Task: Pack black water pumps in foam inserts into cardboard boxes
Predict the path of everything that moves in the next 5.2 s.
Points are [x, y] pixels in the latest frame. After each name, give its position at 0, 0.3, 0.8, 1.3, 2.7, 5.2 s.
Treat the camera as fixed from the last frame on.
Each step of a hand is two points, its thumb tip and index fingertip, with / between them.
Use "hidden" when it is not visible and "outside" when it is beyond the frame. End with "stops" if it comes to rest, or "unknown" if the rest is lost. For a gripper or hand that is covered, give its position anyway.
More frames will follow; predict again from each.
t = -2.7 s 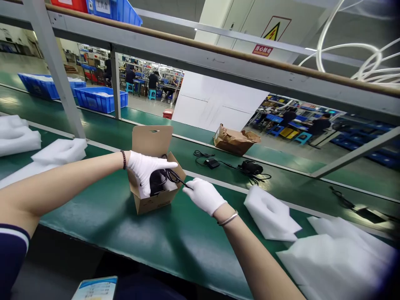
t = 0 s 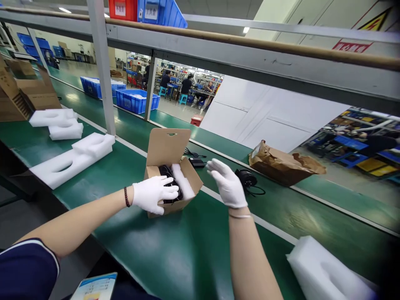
brown cardboard box: [169, 185] [167, 182] [166, 183] [167, 183] [168, 180] [338, 220]
left hand: [164, 209]/[177, 198] [159, 199]/[168, 188] [158, 182]/[152, 167] [159, 204]/[152, 176] [165, 194]/[156, 186] unknown
right hand: [205, 171]/[203, 161] [178, 167]/[181, 167] [178, 189]/[179, 178] [172, 202]/[181, 187] [170, 190]/[166, 186] [250, 182]/[237, 171]

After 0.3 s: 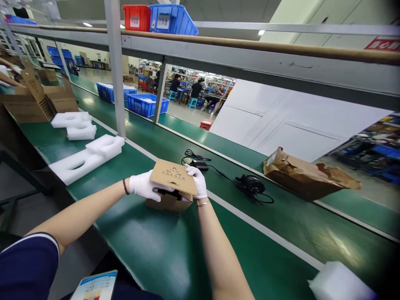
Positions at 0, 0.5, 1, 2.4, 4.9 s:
brown cardboard box: [172, 187] [171, 188] [172, 188] [173, 185] [367, 246]
left hand: [164, 204]/[173, 193] [163, 186]/[158, 171] [163, 209]/[157, 180] [169, 199]/[161, 190] unknown
right hand: [184, 173]/[188, 173] [183, 195]/[184, 183] [177, 208]/[186, 194] [174, 196]/[171, 191] [260, 193]/[247, 181]

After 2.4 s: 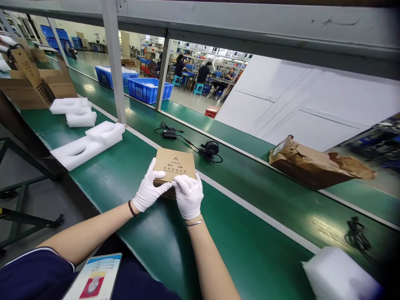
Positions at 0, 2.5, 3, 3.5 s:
brown cardboard box: [174, 171] outside stops
brown cardboard box: hidden [187, 203] [212, 264] outside
right hand: [176, 181]/[173, 176] [269, 178]/[253, 166] [257, 270]/[243, 252] outside

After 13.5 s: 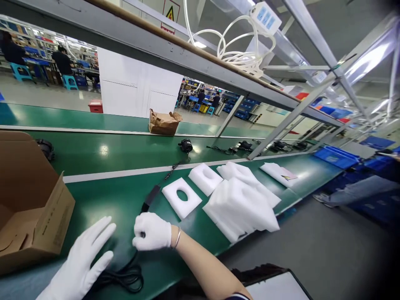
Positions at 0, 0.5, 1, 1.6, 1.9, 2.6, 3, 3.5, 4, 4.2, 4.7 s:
white foam insert: [181, 197] [181, 197] [181, 197] [181, 197] [181, 197] [72, 249] outside outside outside outside outside
black water pump: [186, 146] [173, 143] [164, 140] hidden outside hidden hidden hidden hidden hidden hidden
black power adapter with cord: [151, 197] [152, 208] stops

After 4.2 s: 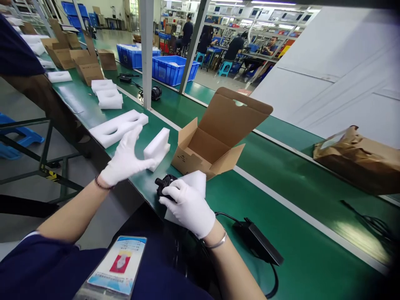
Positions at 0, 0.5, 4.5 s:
white foam insert: [157, 149] [149, 173] [198, 133]
white foam insert: [191, 185] [188, 180] [231, 141]
black water pump: [166, 186] [158, 180] [211, 143]
left hand: [158, 165]/[149, 136] [152, 197]/[157, 175] [197, 135]/[202, 132]
right hand: [160, 197]/[162, 195] [156, 187]/[158, 184] [241, 135]/[236, 136]

